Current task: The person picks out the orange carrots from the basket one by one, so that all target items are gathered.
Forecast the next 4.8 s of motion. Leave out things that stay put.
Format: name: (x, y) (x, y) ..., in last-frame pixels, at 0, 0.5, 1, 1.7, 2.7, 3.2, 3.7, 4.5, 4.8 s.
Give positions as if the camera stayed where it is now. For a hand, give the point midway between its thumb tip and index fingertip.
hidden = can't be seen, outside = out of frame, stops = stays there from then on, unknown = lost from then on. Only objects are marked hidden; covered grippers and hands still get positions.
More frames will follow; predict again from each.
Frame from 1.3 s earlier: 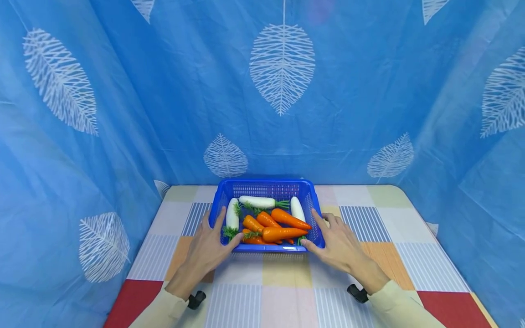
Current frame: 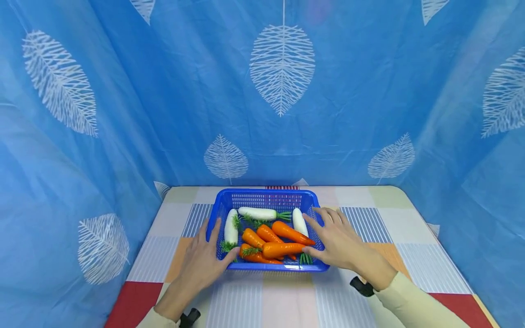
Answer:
orange carrot: (282, 250) (282, 250) (277, 249) (278, 236) (313, 225) (336, 221) (340, 233) (333, 235) (334, 235)
right hand: (304, 233) (274, 240) (271, 250) (270, 243) (299, 211) (326, 206) (337, 217) (336, 224) (341, 224)

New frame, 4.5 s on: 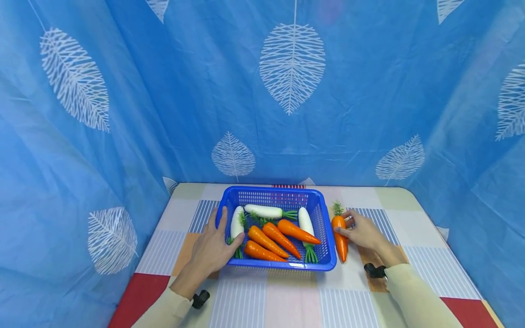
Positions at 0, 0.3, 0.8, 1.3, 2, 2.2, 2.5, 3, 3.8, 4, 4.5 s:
right hand: (342, 225) (347, 225) (348, 217) (326, 208) (293, 220) (289, 222) (284, 227) (284, 230) (287, 229) (288, 228) (291, 224)

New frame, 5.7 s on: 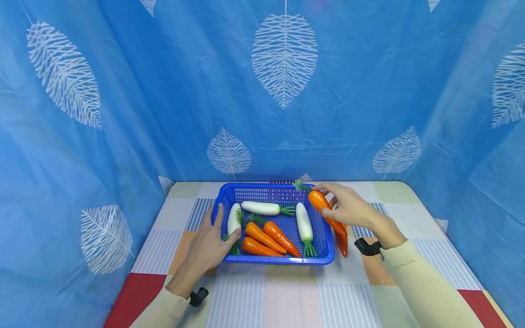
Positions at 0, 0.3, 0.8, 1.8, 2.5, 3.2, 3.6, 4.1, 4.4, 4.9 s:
orange carrot: (326, 211) (336, 213) (350, 220) (359, 231) (356, 236) (353, 238) (362, 245) stops
right hand: (318, 202) (329, 201) (346, 206) (360, 215) (358, 221) (357, 215) (346, 207) (325, 202) (309, 204) (285, 215)

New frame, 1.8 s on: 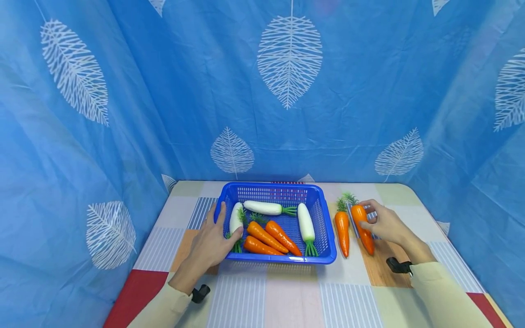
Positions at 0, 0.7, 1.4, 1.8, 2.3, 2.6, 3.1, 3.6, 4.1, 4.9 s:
orange carrot: (363, 229) (360, 234) (358, 234) (370, 238) stops
right hand: (362, 216) (360, 222) (359, 216) (348, 208) (327, 203) (312, 204) (288, 214) (276, 225) (273, 232) (276, 221)

